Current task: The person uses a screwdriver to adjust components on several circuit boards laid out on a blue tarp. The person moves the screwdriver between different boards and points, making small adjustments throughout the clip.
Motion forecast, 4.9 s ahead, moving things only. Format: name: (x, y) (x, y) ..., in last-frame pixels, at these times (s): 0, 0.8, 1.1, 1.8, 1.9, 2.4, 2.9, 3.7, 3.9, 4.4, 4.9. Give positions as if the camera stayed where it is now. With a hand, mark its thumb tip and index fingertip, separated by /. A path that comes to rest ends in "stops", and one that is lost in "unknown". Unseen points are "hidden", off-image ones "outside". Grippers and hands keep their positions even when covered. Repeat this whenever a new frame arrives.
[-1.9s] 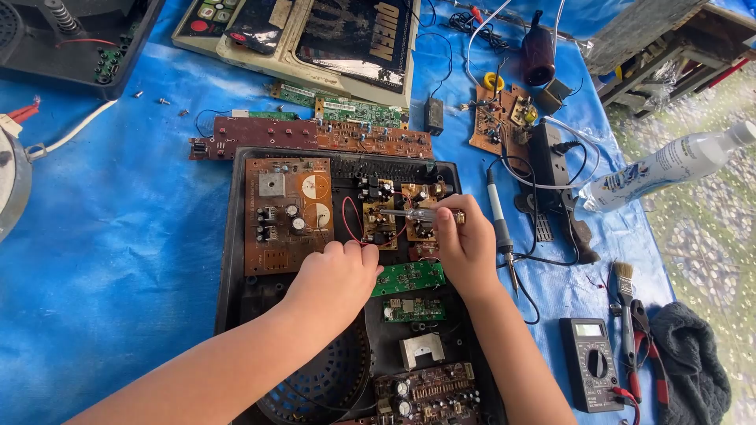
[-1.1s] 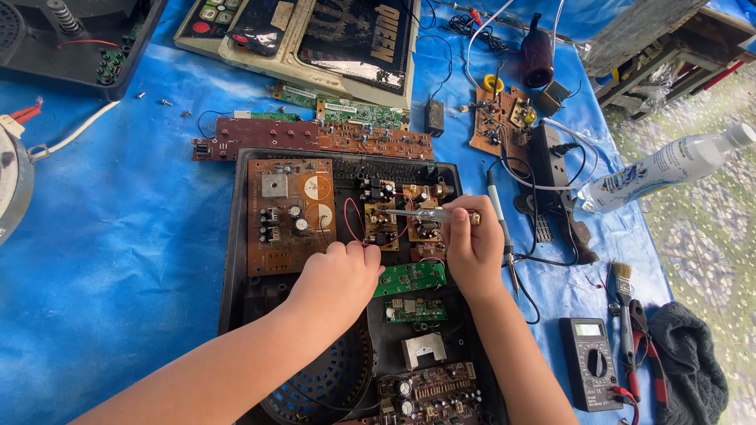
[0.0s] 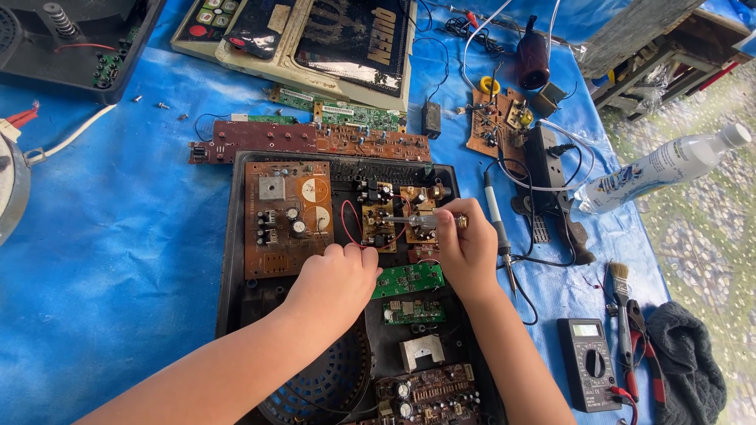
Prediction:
clear-handled screwdriver: (425, 221) (433, 220) (434, 221) (430, 224) (428, 224) (428, 229) (424, 229) (437, 230) stops
right hand: (447, 212)/(439, 217) (457, 211)/(446, 217) (459, 213)/(447, 220) (450, 218)/(441, 224) (446, 217)/(439, 227) (445, 223)/(438, 228) (438, 224)/(433, 229) (466, 217)/(452, 229) (467, 218)/(453, 228) (464, 217)/(449, 226) (460, 220)/(446, 226)

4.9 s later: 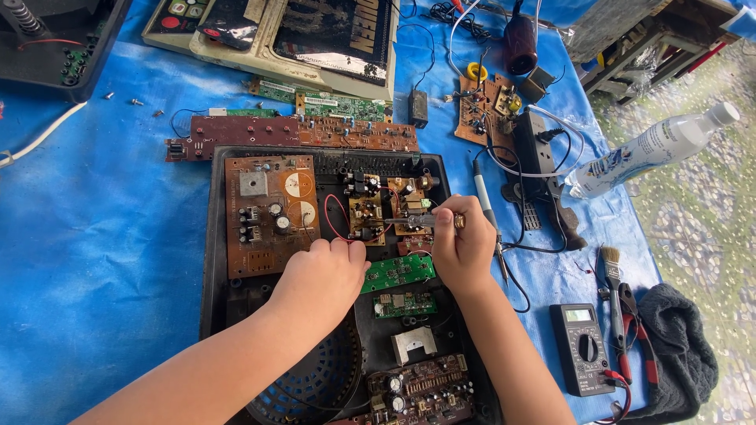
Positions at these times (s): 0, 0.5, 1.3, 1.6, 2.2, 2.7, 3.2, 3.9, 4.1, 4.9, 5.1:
clear-handled screwdriver: (423, 220) (428, 221) (430, 218) (438, 218) (423, 227) (417, 236) (423, 227) (438, 226) stops
left hand: (357, 266)/(348, 264) (358, 267)/(348, 264) (355, 266)/(347, 261) (355, 266)/(347, 261) (355, 266)/(346, 264) (355, 267)/(347, 264) (354, 265)/(347, 263) (355, 266)/(346, 263) (356, 266)/(347, 263) (360, 267)/(352, 254) (362, 268)/(358, 242)
right hand: (448, 210)/(434, 216) (455, 207)/(440, 215) (461, 198)/(443, 212) (477, 198)/(454, 211) (445, 211)/(435, 222) (429, 225)/(423, 232) (448, 211)/(438, 222) (475, 210)/(457, 219) (463, 209)/(450, 223) (479, 205)/(461, 216) (472, 205)/(457, 218)

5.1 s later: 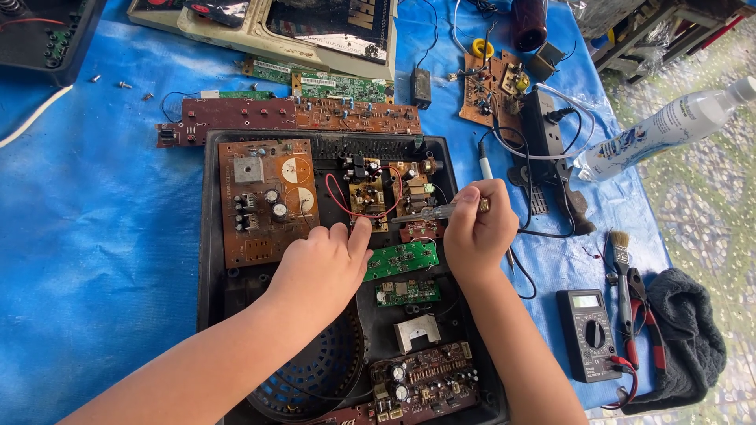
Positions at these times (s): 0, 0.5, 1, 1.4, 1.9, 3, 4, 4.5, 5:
clear-handled screwdriver: (439, 211) (432, 208) (440, 216) (425, 215) (424, 214) (422, 212) (415, 224) (434, 221) (433, 212)
left hand: (363, 256)/(359, 229) (362, 256)/(366, 219) (360, 256)/(366, 219) (353, 251)/(372, 222) (342, 225)/(358, 222) (347, 233)/(363, 229) (346, 237)/(362, 230) stops
right hand: (477, 190)/(462, 204) (462, 185)/(450, 199) (475, 198)/(456, 210) (444, 197)/(436, 210) (445, 196)/(438, 208) (445, 194)/(438, 206) (430, 209)/(430, 226) (465, 204)/(450, 213) (462, 191)/(450, 203)

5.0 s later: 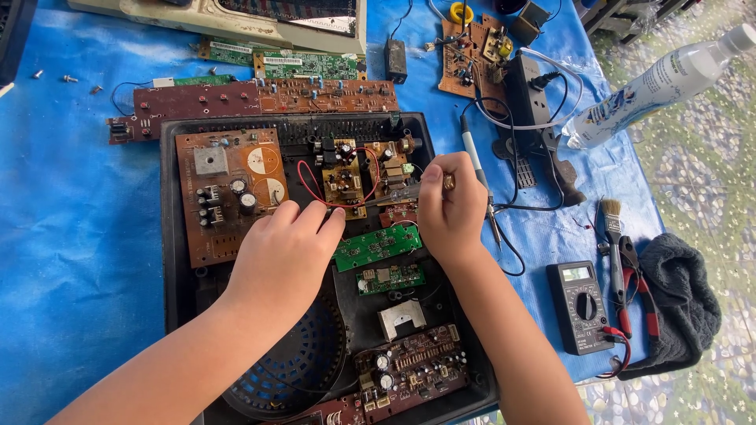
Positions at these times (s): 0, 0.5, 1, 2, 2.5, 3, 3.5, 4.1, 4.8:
clear-handled screwdriver: (409, 194) (408, 195) (429, 189) (389, 182) (384, 184) (388, 178) (389, 179) (388, 178) (396, 181)
thin red wire: (331, 204) (331, 203) (327, 187) (319, 196) stops
right hand: (438, 169)/(426, 183) (434, 169)/(420, 184) (489, 195)/(465, 176) (404, 175)/(407, 171) (380, 185)/(396, 178) (388, 175)/(401, 172) (397, 171)/(406, 173) (393, 170)/(403, 172) (400, 169)/(408, 176)

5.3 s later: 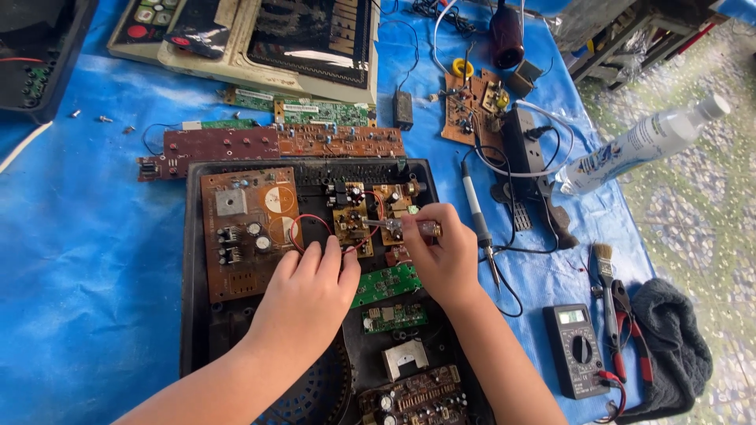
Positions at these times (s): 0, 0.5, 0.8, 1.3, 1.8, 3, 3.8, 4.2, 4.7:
clear-handled screwdriver: (403, 227) (401, 225) (401, 228) (405, 233) (401, 231) (425, 234) (416, 228) stops
right hand: (406, 221)/(415, 224) (405, 222)/(413, 223) (406, 224)/(414, 226) (414, 226)/(422, 227) (407, 224)/(417, 225) (440, 219)/(448, 226) (427, 213)/(435, 218) stops

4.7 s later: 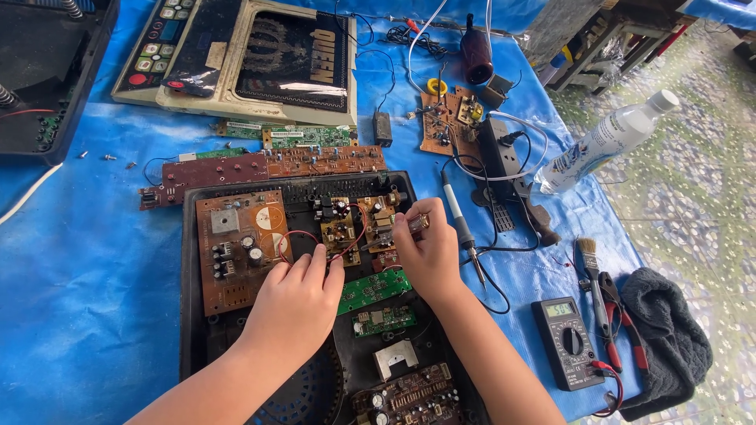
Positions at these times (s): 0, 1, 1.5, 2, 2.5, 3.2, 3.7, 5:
clear-handled screwdriver: (395, 233) (413, 236) (409, 236) (404, 236) (392, 232) (394, 226) (392, 226) (389, 233)
right hand: (398, 218)/(406, 222) (415, 220)/(423, 227) (408, 221)/(415, 227) (405, 222)/(414, 226) (390, 224)/(402, 224) (398, 218)/(410, 217) (394, 219)/(407, 219) (387, 231)/(400, 224)

